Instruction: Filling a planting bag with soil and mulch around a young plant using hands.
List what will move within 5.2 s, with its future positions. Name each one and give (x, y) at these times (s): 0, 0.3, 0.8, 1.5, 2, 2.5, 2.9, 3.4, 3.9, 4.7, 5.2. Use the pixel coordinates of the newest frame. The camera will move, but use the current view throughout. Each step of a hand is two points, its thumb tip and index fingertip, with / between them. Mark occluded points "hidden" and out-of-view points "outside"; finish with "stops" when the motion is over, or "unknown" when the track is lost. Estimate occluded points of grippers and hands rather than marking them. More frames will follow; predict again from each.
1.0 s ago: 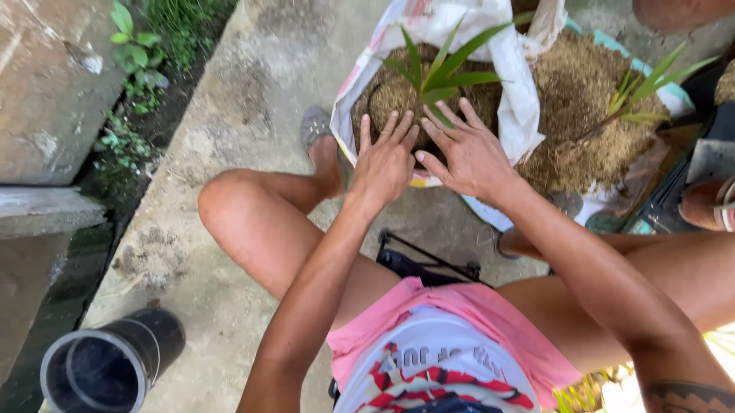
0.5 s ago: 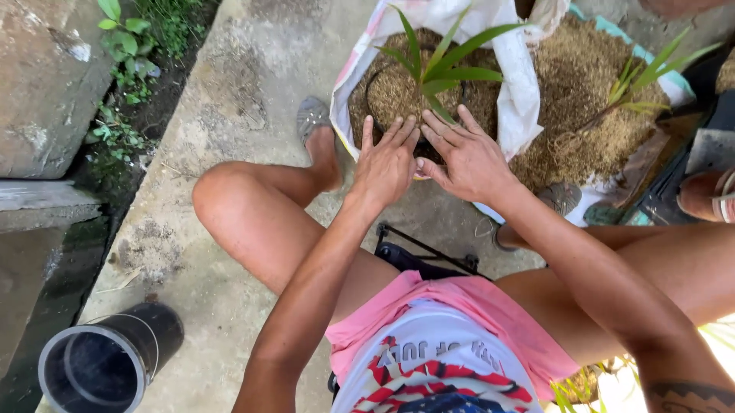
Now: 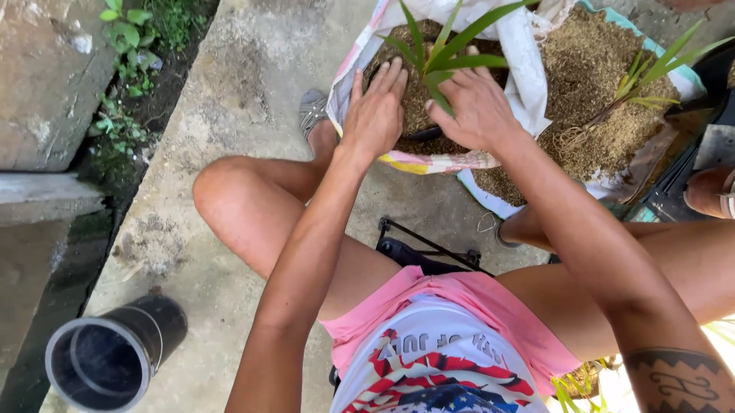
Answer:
black planting bag with young plant: (421, 91) (421, 91) (421, 91) (421, 91) (421, 91) (421, 91) (421, 91) (421, 91) (418, 88) (430, 79) (459, 86)
left hand: (393, 105)/(403, 68) (390, 106)/(409, 67) (384, 102)/(414, 64) (402, 103)/(410, 87) (399, 108)/(415, 90) (397, 127)/(406, 100) (401, 143)/(413, 121) (362, 100)/(361, 95) (373, 116)/(370, 122) (378, 106)/(382, 93) (385, 104)/(388, 90)
right hand: (428, 101)/(445, 111) (426, 95)/(430, 96) (426, 97)/(425, 88) (434, 112)/(434, 106) (437, 119)/(422, 91) (433, 130)/(425, 97) (428, 147)/(414, 115) (498, 59)/(481, 67) (461, 60)/(454, 72) (468, 44)/(465, 75) (499, 55)/(456, 77)

